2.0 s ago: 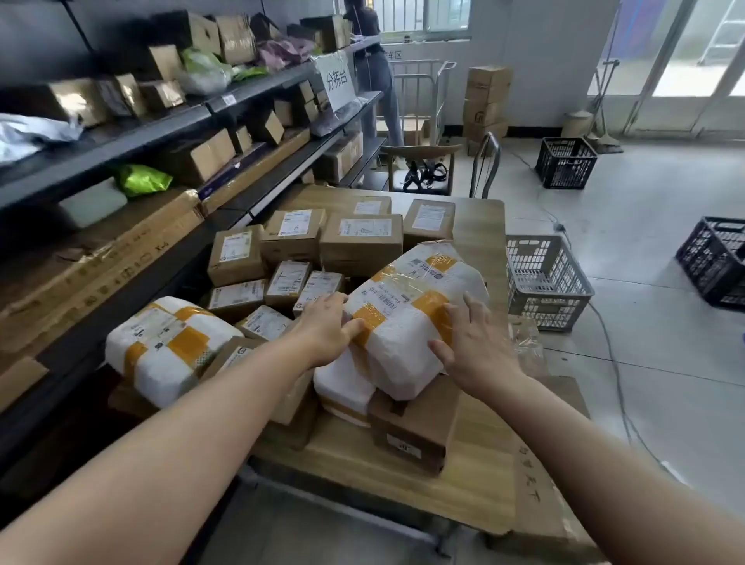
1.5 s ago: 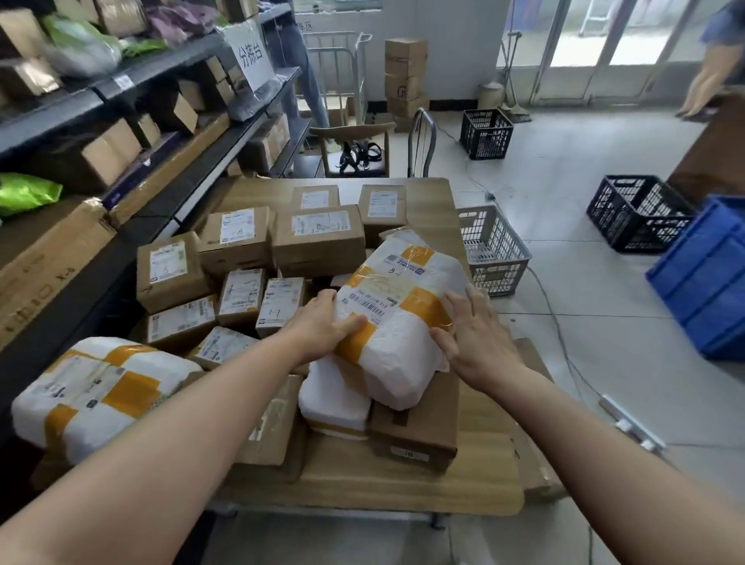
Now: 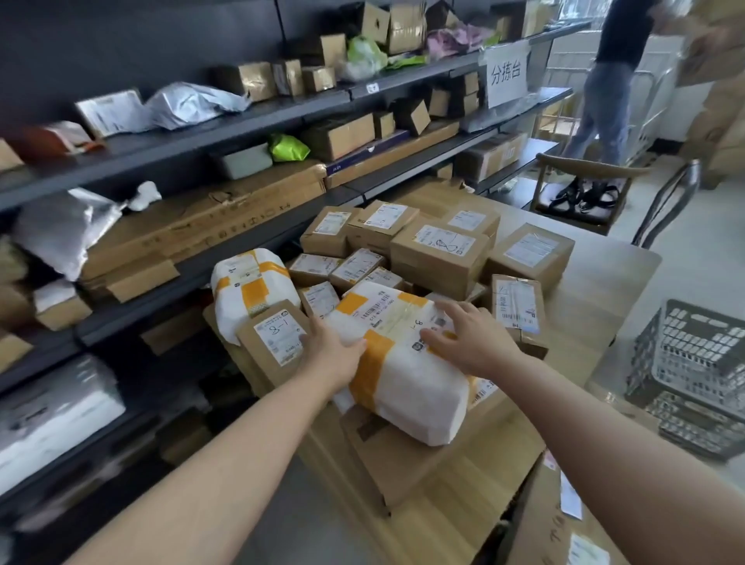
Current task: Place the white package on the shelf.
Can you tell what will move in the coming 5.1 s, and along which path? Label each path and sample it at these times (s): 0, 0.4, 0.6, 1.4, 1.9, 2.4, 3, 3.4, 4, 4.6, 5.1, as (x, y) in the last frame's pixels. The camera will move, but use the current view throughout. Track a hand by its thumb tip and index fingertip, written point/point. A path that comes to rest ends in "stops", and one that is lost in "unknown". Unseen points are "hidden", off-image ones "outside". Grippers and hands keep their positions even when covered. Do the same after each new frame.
wide white package with crossed orange tape: (399, 359) (399, 367) (399, 365) outside outside hidden hidden hidden hidden hidden hidden
left hand: (363, 335)/(311, 307) (381, 347)/(328, 327) (382, 355)/(328, 333) outside outside unknown
right hand: (419, 329)/(434, 297) (421, 340)/(429, 310) (425, 343)/(434, 307) outside/(15, 497) outside outside unknown

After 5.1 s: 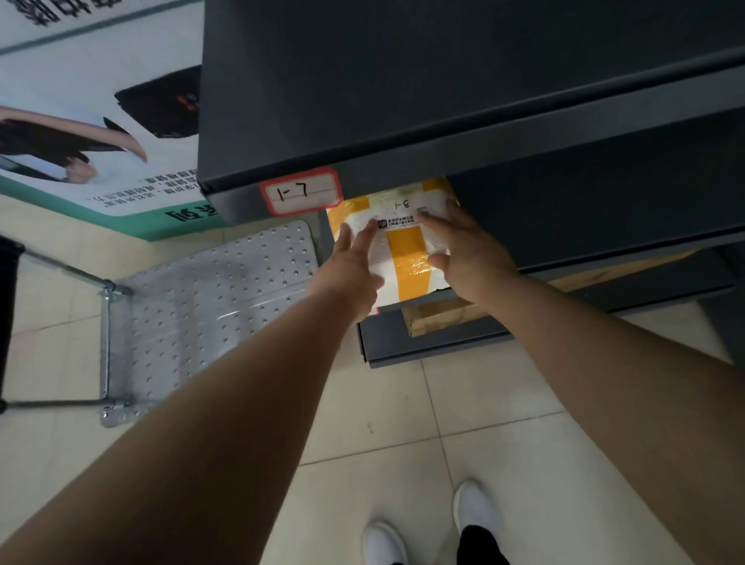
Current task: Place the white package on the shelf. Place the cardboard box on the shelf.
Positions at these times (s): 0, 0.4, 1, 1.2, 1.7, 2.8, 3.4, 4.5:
left hand: (375, 276)/(373, 209) (369, 288)/(365, 210) (405, 421)/(410, 384) (454, 470)/(462, 414) unknown
right hand: (433, 255)/(420, 205) (429, 252)/(427, 197) (486, 402)/(480, 341) (582, 488)/(573, 409) unknown

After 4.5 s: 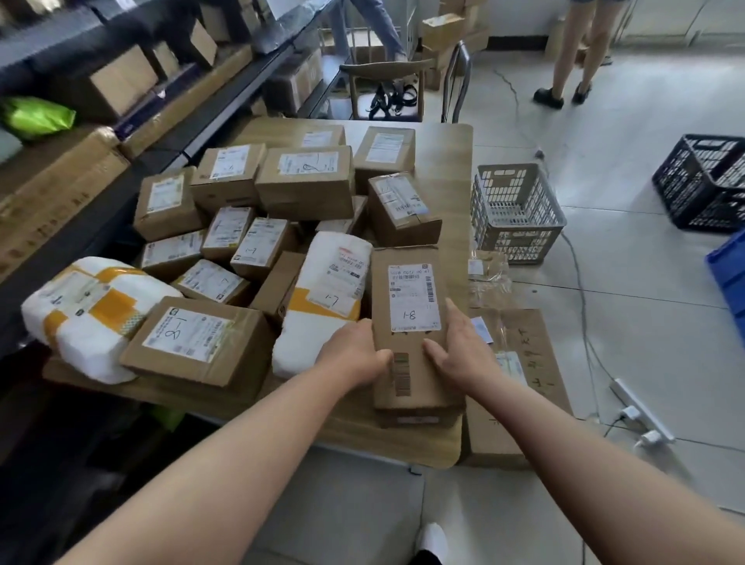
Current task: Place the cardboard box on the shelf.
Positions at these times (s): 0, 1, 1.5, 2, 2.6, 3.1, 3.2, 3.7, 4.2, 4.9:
long cardboard box with barcode: (413, 332) (421, 387) (395, 545) outside outside hidden hidden hidden hidden hidden
left hand: (391, 349)/(378, 332) (397, 404)/(368, 356) outside/(339, 486) outside outside unknown
right hand: (422, 339)/(446, 293) (436, 402)/(462, 352) outside/(456, 504) outside outside unknown

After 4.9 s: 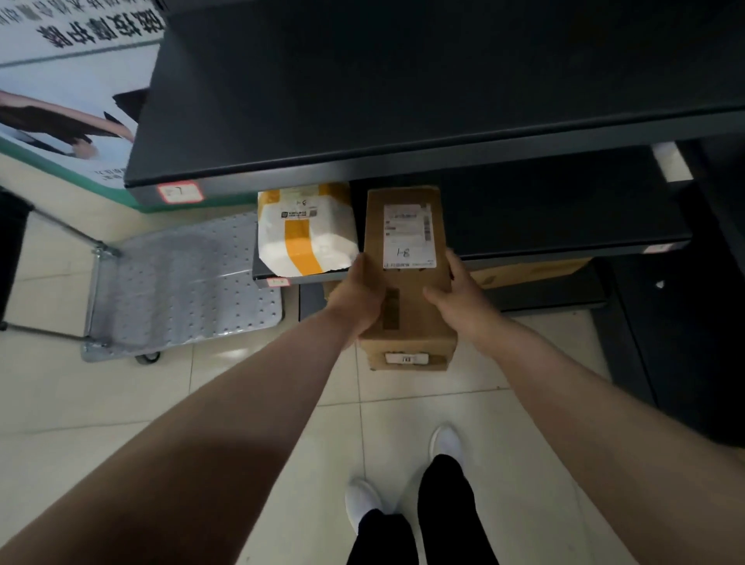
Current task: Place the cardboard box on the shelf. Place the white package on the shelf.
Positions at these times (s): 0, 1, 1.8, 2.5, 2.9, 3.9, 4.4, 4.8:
long cardboard box with barcode: (406, 276) (400, 231) stops
left hand: (375, 277)/(374, 253) (372, 271)/(377, 216) (459, 423)/(472, 394) unknown
right hand: (426, 281)/(441, 240) (416, 252)/(419, 216) (544, 450)/(553, 427) unknown

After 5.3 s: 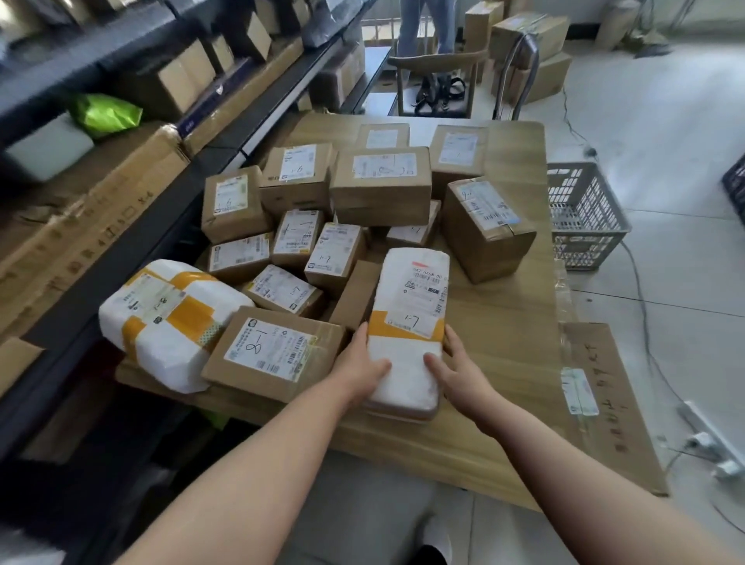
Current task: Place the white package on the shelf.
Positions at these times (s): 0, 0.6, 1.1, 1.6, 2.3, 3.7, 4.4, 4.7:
narrow white package with orange band: (407, 330) (393, 297) (98, 498) outside hidden hidden hidden hidden
left hand: (385, 363)/(379, 329) (371, 354)/(344, 300) outside unknown
right hand: (426, 354)/(439, 321) (414, 334)/(428, 286) (113, 561)/(120, 471) outside unknown

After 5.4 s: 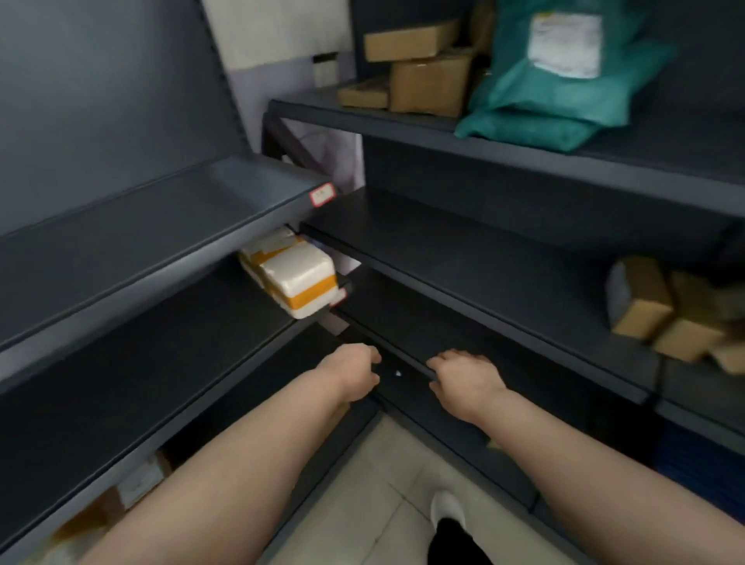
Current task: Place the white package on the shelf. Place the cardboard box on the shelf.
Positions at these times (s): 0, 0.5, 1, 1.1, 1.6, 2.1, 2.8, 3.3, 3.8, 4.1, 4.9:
left hand: (377, 376)/(379, 356) (674, 546)/(678, 506) unknown
right hand: (430, 378)/(430, 364) outside unknown

